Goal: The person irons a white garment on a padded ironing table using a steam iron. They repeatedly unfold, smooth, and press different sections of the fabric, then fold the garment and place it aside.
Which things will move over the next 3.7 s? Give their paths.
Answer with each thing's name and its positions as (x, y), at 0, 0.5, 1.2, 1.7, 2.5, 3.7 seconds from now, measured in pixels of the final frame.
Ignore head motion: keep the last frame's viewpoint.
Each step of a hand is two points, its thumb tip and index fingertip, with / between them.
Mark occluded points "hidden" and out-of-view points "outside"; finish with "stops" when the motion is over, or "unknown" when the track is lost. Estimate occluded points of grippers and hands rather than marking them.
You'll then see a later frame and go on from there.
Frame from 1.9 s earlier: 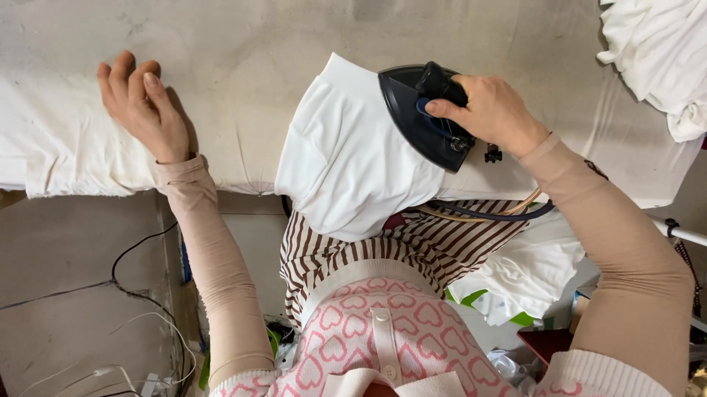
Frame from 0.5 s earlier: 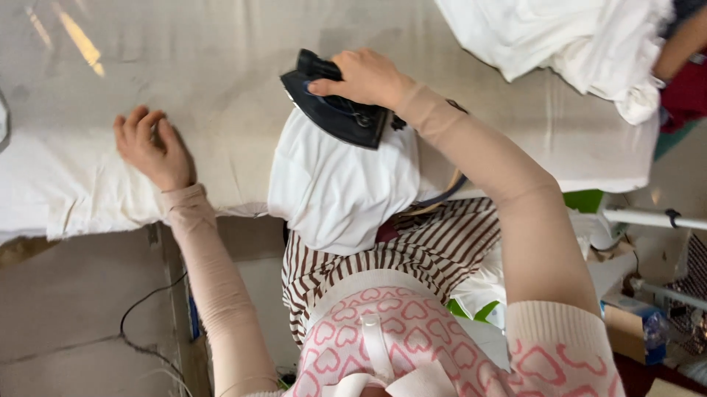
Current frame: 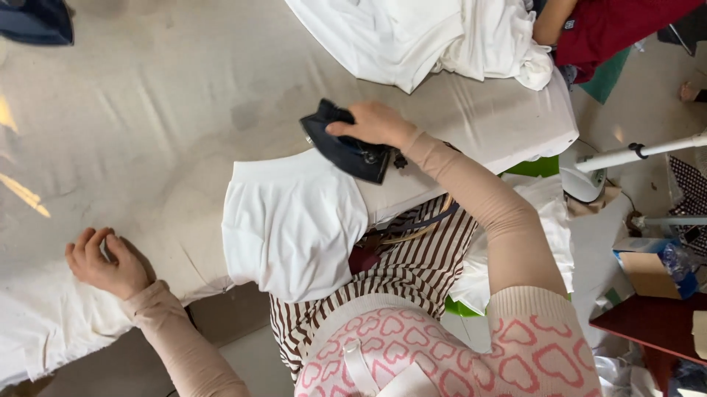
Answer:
black steam iron: (347, 143) (400, 108) (408, 109) stops
white long-sleeved garment: (294, 224) (294, 224) (305, 230) (324, 262) (398, 269) (266, 271)
left hand: (103, 238)/(110, 232) (154, 216)/(157, 213) (264, 236)/(257, 223) (370, 215)/(362, 210) (442, 329)/(422, 306) (147, 310)/(141, 301)
right hand: (327, 128)/(353, 130) (380, 87)/(396, 59) (347, 189)/(349, 191) (367, 207)/(374, 198) (460, 216)/(460, 203) (376, 206)/(377, 200)

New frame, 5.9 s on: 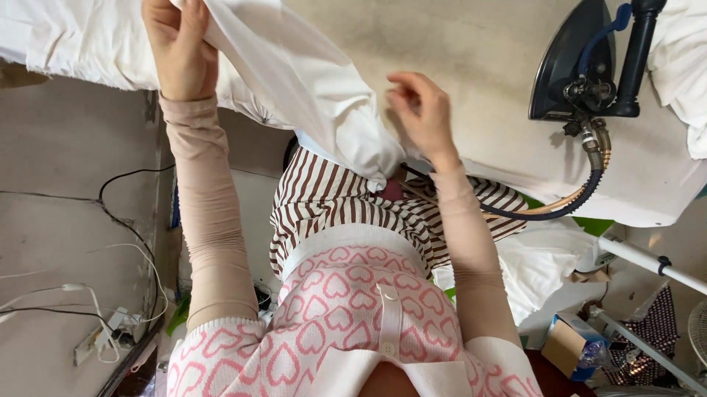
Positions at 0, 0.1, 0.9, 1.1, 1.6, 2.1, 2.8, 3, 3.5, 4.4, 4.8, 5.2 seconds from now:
white long-sleeved garment: (309, 88) (312, 96) (298, 67) (313, 76) (308, 92) (356, 96) (267, 65) (270, 59) (262, 54) (270, 60) (285, 55) (265, 47)
left hand: outside (217, 28)/(229, 26) outside outside (342, 30)/(325, 23) (270, 13)/(261, 29) (349, 35)/(342, 10) (353, 83)/(347, 64) (331, 36)/(336, 34) (347, 67)/(335, 76) (348, 60)/(350, 62) outside/(338, 2)
right hand: (386, 96)/(387, 80) (353, 101)/(354, 64) (453, 77)/(470, 55) (436, 125)/(453, 125) (501, 153)/(501, 152) (518, 88)/(527, 84) (481, 96)/(489, 115) (472, 116)/(481, 124) (511, 96)/(519, 95) (487, 104)/(487, 110) (543, 88)/(538, 94) (487, 40)/(503, 26)

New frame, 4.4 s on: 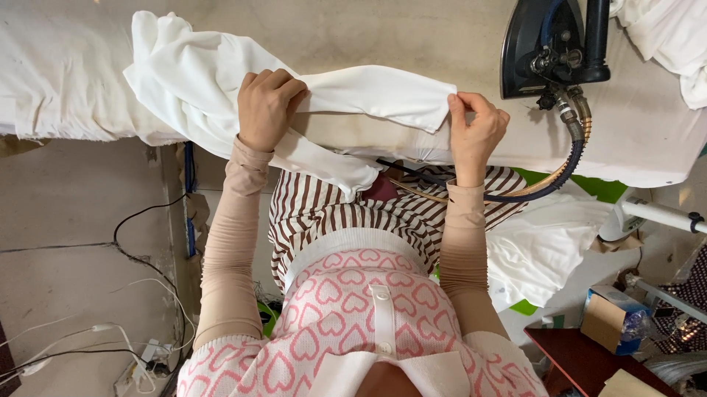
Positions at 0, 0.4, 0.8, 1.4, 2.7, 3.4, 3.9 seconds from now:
black steam iron: (550, 51) (550, 51) (550, 51) (550, 51) (547, 40) (427, 63) (561, 15)
white long-sleeved garment: (221, 94) (219, 91) (219, 81) (226, 84) (238, 90) (212, 81) (212, 81)
left hand: (307, 83)/(297, 94) (296, 79)/(300, 81) (291, 17)/(288, 22) (358, 65)/(353, 71) (398, 145)/(397, 81) (284, 113)/(258, 81) (172, 151)/(155, 142)
right hand: (452, 93)/(454, 100) (496, 71)/(495, 76) (441, 30)/(453, 13) (428, 69)/(441, 32) (587, 12)/(578, 31) (427, 48)/(466, 66) outside

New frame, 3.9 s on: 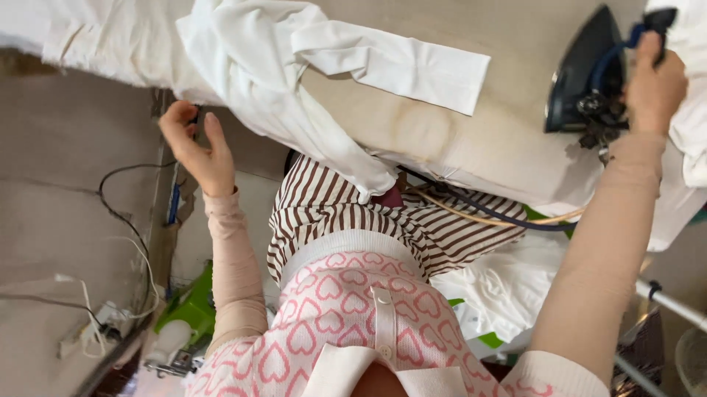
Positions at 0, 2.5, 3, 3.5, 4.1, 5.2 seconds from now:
black steam iron: (594, 77) hidden (640, 92) stops
white long-sleeved garment: (276, 83) (682, 125) (618, 184) (336, 98) (351, 116) (306, 103)
right hand: (650, 34)/(634, 62) outside (562, 287)/(619, 288) (322, 221)/(325, 208) (372, 232)/(376, 224) (500, 15)/(504, 5)

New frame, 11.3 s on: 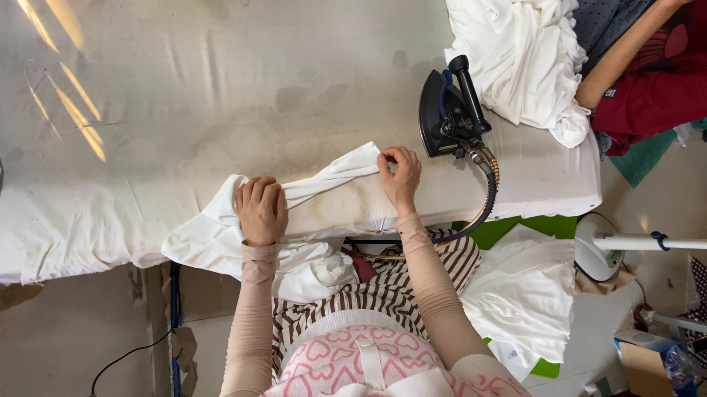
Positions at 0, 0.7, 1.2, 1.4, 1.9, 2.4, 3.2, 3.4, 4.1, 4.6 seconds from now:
white long-sleeved garment: (230, 234) (229, 234) (229, 234) (229, 234) (230, 234) (231, 233) (231, 233) (232, 233) (238, 237) (308, 223)
left hand: (281, 191)/(280, 189) (281, 191)/(280, 189) (282, 191)/(280, 190) (282, 191)/(281, 190) (282, 191)/(281, 189) (282, 191)/(281, 190) (282, 191)/(277, 184) (288, 191)/(282, 191) (296, 208)/(292, 204) (295, 221)/(291, 217)
right hand: (379, 158)/(382, 158) (380, 158)/(382, 158) (380, 158)/(382, 158) (380, 158)/(382, 158) (380, 158)/(383, 158) (380, 157)/(382, 158) (382, 155)/(383, 155) (383, 153)/(383, 155) (380, 154)/(383, 154) (384, 182)/(389, 187)

